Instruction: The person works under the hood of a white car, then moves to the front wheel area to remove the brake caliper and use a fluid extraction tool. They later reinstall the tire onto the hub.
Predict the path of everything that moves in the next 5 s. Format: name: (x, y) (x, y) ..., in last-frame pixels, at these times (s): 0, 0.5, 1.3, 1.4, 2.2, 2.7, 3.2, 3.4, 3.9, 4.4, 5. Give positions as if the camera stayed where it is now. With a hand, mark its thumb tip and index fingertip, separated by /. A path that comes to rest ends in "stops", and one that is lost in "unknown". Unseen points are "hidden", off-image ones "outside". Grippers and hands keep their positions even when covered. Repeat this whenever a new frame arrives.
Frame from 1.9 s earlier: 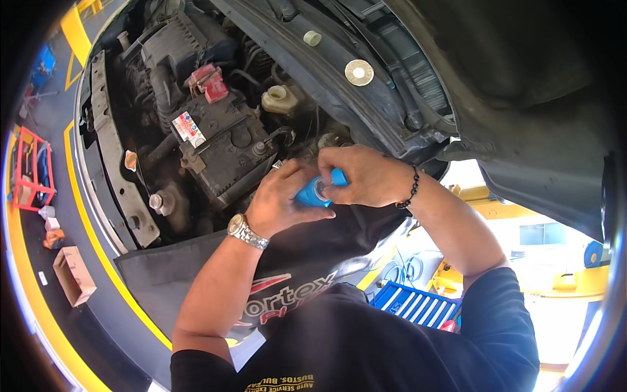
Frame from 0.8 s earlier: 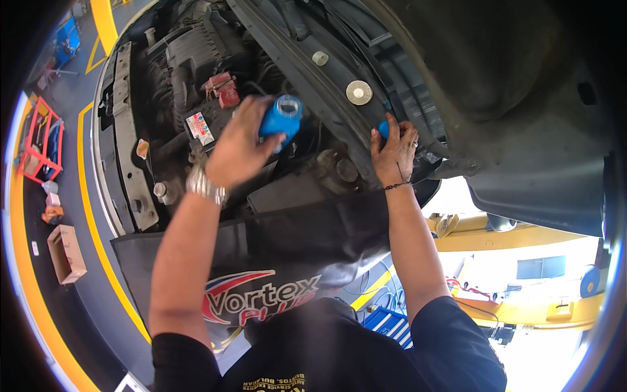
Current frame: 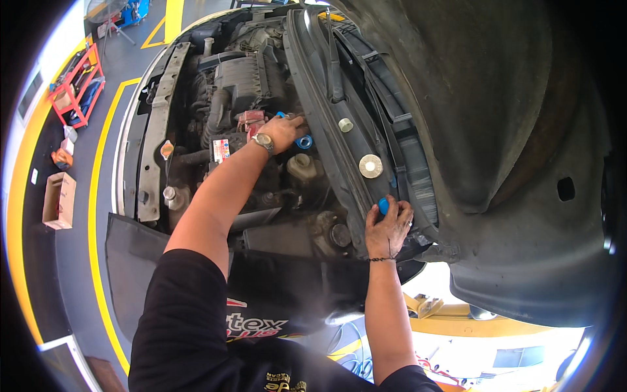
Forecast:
blue plastic fluid bottle: (292, 131) (293, 134) (294, 133) (294, 133) (294, 133) (294, 133) (294, 133) (294, 134) (295, 134) (302, 141) (304, 135)
left hand: (288, 138)/(306, 129) (294, 139)/(302, 135) (294, 141)/(303, 138) (293, 141)/(303, 138) (296, 141)/(306, 137) (295, 141)/(305, 137) (295, 141)/(304, 138) (294, 141)/(304, 139) (295, 141)/(303, 139) (293, 139)/(305, 133) (296, 137)/(310, 112)

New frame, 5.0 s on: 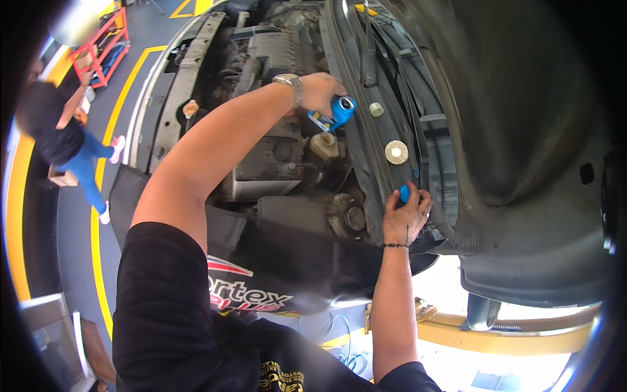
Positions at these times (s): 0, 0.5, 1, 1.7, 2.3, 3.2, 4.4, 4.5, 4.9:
blue plastic fluid bottle: (333, 114) (316, 204) (304, 198) (290, 175) (295, 177) (285, 177) (299, 192) (298, 192) (314, 207)
blue bottle cap: (404, 193) (422, 213) stops
left hand: (326, 115)/(343, 93) (308, 210)/(327, 177) (294, 203)/(306, 172) (270, 175)/(281, 148) (268, 177)/(269, 161) (256, 174)/(267, 152) (288, 216)/(287, 176) (289, 216)/(285, 178) (283, 216)/(286, 170)
right hand: (397, 194)/(409, 184) (351, 208)/(358, 190) (313, 204)/(317, 189) (304, 190)/(305, 177) (305, 193)/(308, 186) (310, 186)/(317, 165) (385, 184)/(393, 183) stops

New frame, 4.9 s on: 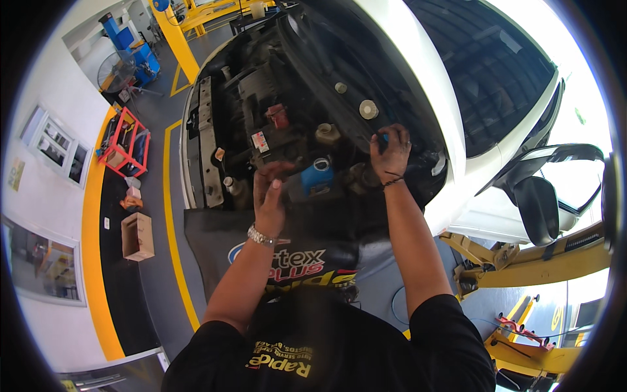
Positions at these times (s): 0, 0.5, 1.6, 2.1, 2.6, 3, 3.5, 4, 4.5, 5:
blue plastic fluid bottle: (317, 178) (317, 178) (317, 178) (317, 178) (317, 178) (317, 178) (317, 178) (317, 178) (317, 178) (313, 145)
left hand: (279, 185)/(278, 160) outside (258, 194)/(248, 185) (335, 173)/(330, 158) (368, 179)/(364, 164) (402, 195)/(401, 181) (418, 203)/(418, 189) (274, 182)/(268, 172) (296, 197)/(286, 171) (307, 155)/(299, 136)
right hand: (376, 137)/(382, 132) (375, 138)/(381, 133) (379, 210)/(387, 199) (388, 365)/(393, 362) (354, 346)/(354, 345) (374, 326)/(375, 325) (368, 330)/(362, 329) (381, 330)/(383, 332) (387, 232)/(390, 221) (373, 201)/(378, 193)

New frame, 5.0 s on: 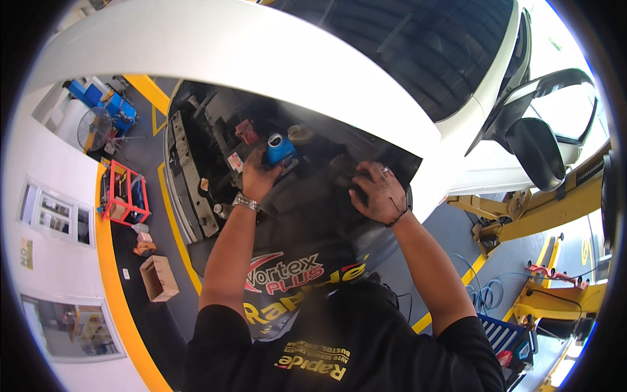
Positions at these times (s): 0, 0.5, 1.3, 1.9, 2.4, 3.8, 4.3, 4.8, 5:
left hand: (281, 163)/(267, 146) (250, 148)/(249, 134) (256, 132)/(256, 118) (261, 128)/(261, 114) (265, 127)/(267, 113) (272, 126)/(271, 108) (264, 128)/(268, 110) (273, 127)/(272, 109) (276, 128)/(275, 110)

